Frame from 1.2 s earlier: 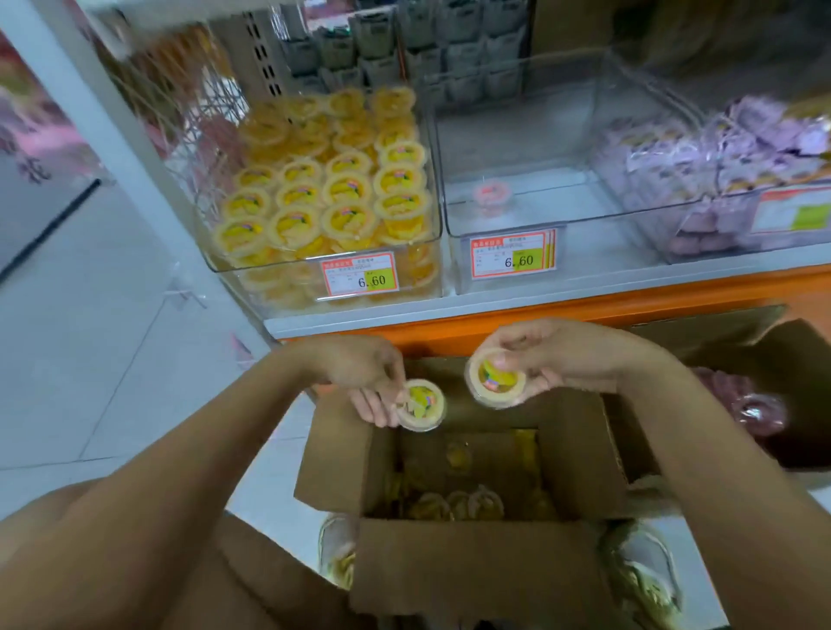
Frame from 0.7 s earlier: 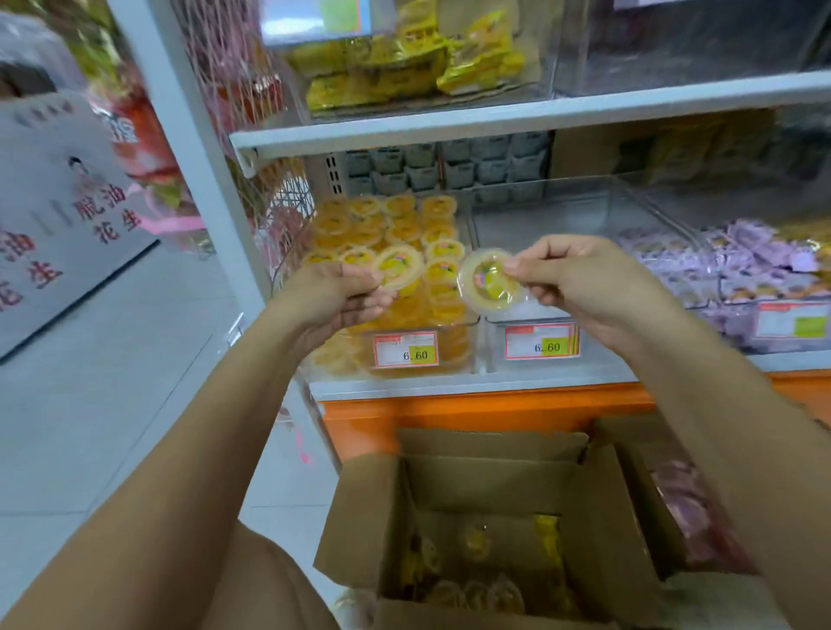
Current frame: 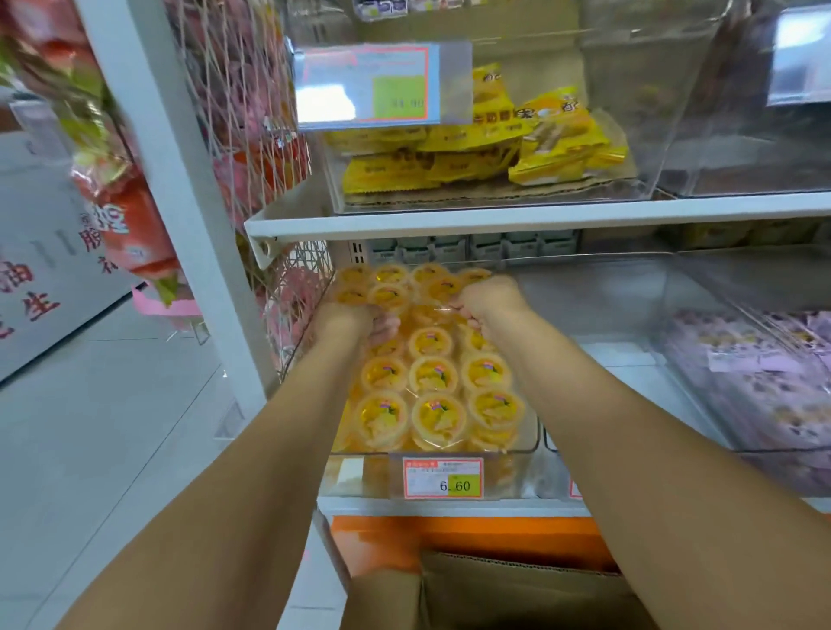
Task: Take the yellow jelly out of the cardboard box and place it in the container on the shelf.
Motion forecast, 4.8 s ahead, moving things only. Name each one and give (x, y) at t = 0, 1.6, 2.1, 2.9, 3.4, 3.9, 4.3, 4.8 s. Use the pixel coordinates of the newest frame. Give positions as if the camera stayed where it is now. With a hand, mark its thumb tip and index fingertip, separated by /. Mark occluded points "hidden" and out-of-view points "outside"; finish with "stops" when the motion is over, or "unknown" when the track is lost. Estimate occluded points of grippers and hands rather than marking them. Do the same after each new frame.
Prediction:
yellow jelly cup: hidden hidden hidden outside (470, 424) (358, 333) (348, 327) (342, 322)
yellow jelly cup: hidden hidden hidden outside (576, 439) (487, 300) (475, 301) (477, 304)
left hand: (377, 312)/(383, 314) outside outside outside (441, 432)/(434, 456) (348, 345)/(351, 344) (328, 347)/(342, 351) (320, 342)/(340, 348)
right hand: (452, 298)/(457, 290) outside outside outside (590, 431)/(574, 414) (479, 290)/(499, 299) (486, 298)/(491, 304) (484, 290)/(495, 282)

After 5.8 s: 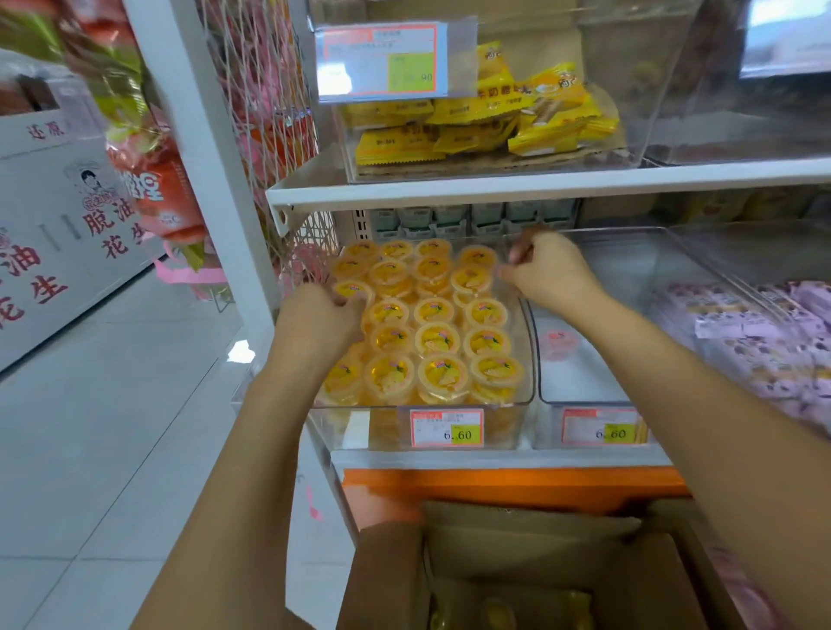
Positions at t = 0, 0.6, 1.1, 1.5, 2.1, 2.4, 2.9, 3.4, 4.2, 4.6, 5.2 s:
yellow jelly cup: hidden hidden hidden hidden (516, 577) (454, 400) (372, 286) (389, 299) stops
yellow jelly cup: hidden hidden hidden hidden (626, 609) (581, 442) (459, 285) (431, 291) hidden hidden hidden
left hand: (360, 290)/(354, 322) outside outside outside (505, 574)/(491, 570) (432, 396)/(428, 395) (338, 286)/(346, 281) (359, 284)/(364, 295) (457, 300)/(462, 274) (443, 301)/(459, 270) (449, 300)/(460, 271)
right hand: (508, 269)/(509, 268) outside outside outside (629, 584)/(589, 551) (589, 446)/(563, 417) (478, 294)/(482, 296) (451, 312)/(453, 304) (463, 265)/(454, 252) (483, 261)/(475, 259) (475, 287)/(471, 263)

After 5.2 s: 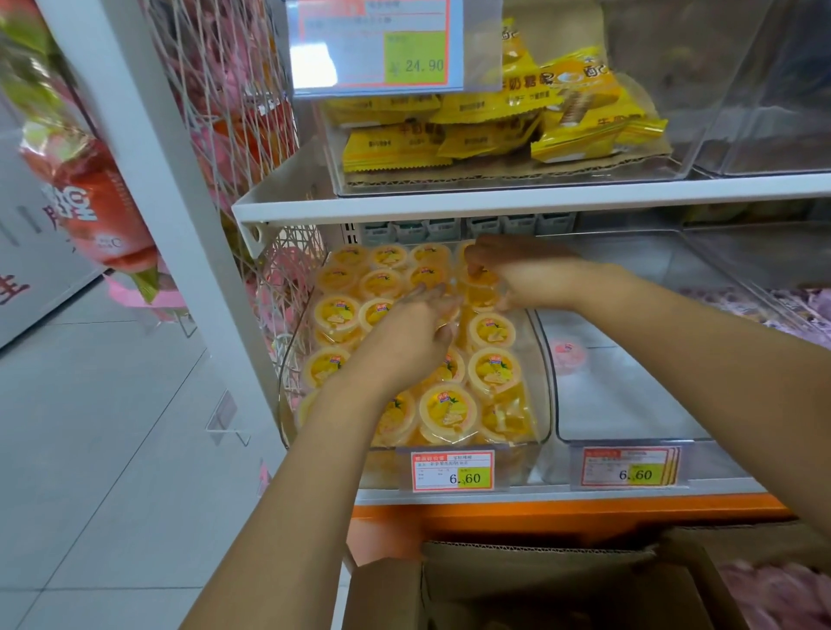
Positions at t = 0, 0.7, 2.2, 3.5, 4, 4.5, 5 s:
yellow jelly cup: hidden hidden hidden (552, 484) (493, 339) (359, 351) (322, 350)
yellow jelly cup: hidden hidden hidden (596, 590) (530, 475) (497, 301) (486, 314)
left hand: (451, 320)/(463, 285) (455, 320)/(461, 282) outside (538, 505)/(566, 496) (472, 364)/(493, 376) (345, 364)/(351, 370) (298, 353)/(313, 347)
right hand: (479, 302)/(474, 275) (497, 295)/(482, 265) outside (597, 605)/(629, 588) (539, 473)/(507, 423) (521, 275)/(509, 275) (503, 305)/(505, 297)

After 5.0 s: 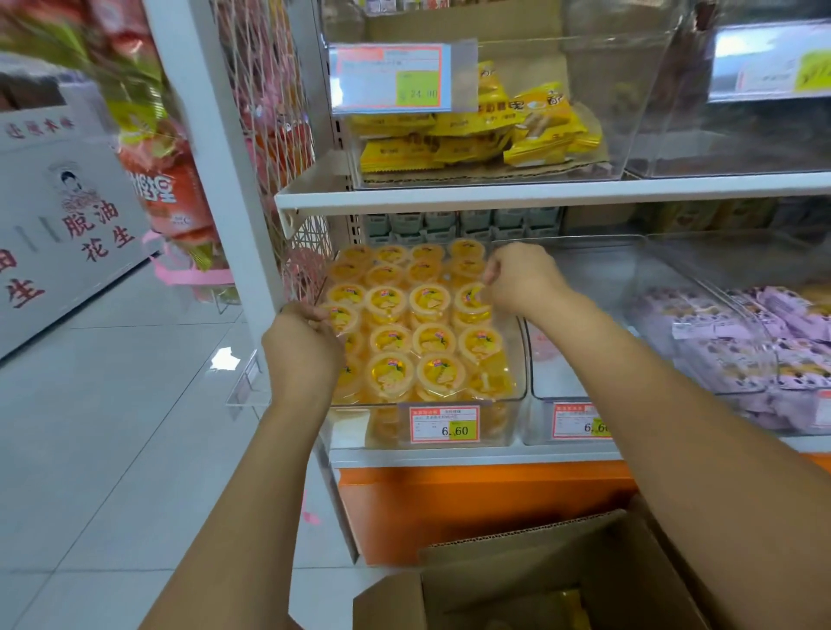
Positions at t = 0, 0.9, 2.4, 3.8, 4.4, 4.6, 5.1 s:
yellow jelly cup: hidden hidden hidden hidden outside (512, 598) (499, 512)
yellow jelly cup: hidden hidden hidden hidden outside (570, 597) (547, 490)
left hand: (315, 324)/(329, 319) (348, 321)/(340, 334) (490, 383)/(506, 403) outside/(490, 625) outside/(515, 629) (502, 599)/(517, 580) (503, 479)/(517, 474)
right hand: (488, 291)/(490, 284) (447, 302)/(483, 282) (469, 335)/(464, 328) outside outside (576, 581)/(580, 578) (571, 495)/(566, 500)

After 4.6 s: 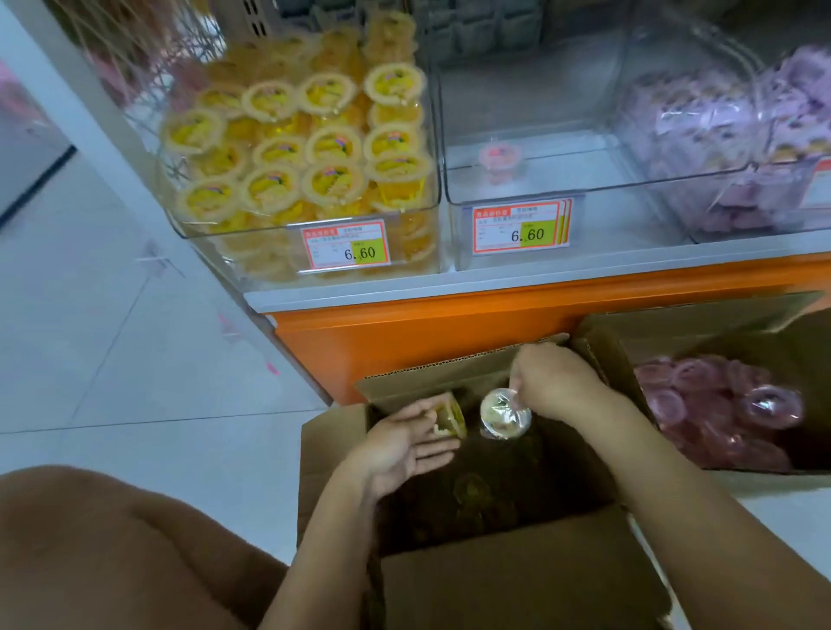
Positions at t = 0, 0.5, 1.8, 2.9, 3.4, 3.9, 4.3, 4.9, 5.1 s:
yellow jelly cup: (448, 417) (395, 329) (256, 122) (264, 134) stops
yellow jelly cup: (504, 413) (438, 296) (310, 40) (331, 128) stops
left hand: (436, 418)/(453, 402) (378, 284)/(417, 288) (256, 130)/(266, 147) (247, 116)/(218, 74) (255, 132)/(235, 98) (400, 325)/(374, 330) (469, 464)/(465, 453) (472, 476)/(461, 473) (471, 466)/(459, 466)
right hand: (510, 399)/(515, 397) (462, 298)/(461, 306) (332, 31)/(324, 29) (309, 93)/(303, 82) (313, 99)/(306, 92) (492, 403)/(506, 367) (515, 453)/(513, 432) (526, 430)/(523, 429) (532, 434)/(529, 435)

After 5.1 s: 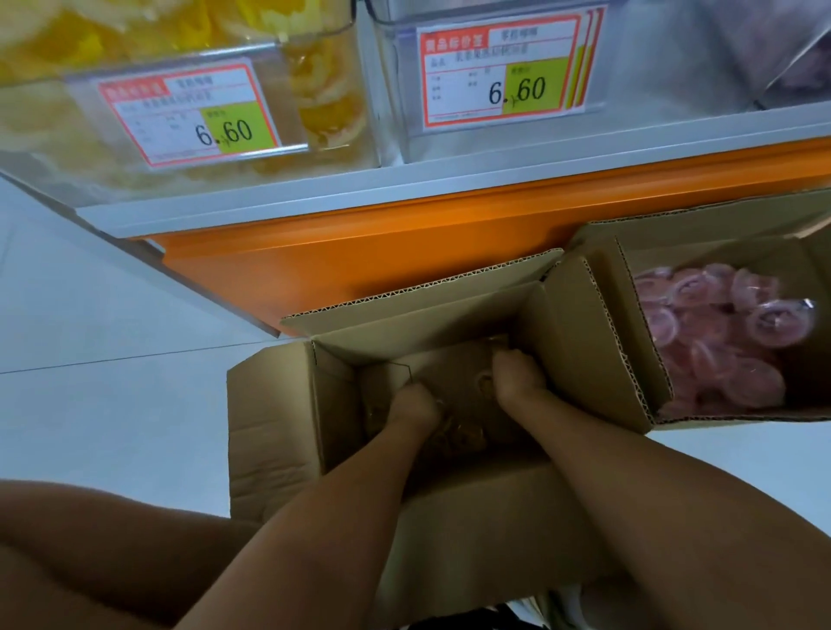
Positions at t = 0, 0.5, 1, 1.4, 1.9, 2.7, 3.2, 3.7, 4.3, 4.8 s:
yellow jelly cup: hidden (426, 410) (415, 326) hidden outside outside outside outside outside outside
yellow jelly cup: (487, 383) (483, 374) (505, 269) outside outside outside stops
left hand: (439, 396)/(427, 395) (426, 398)/(413, 393) (402, 384)/(440, 287) unknown
right hand: (506, 361)/(502, 361) (503, 362)/(502, 360) (538, 270)/(502, 252) outside outside outside outside outside outside (410, 327)/(415, 320)

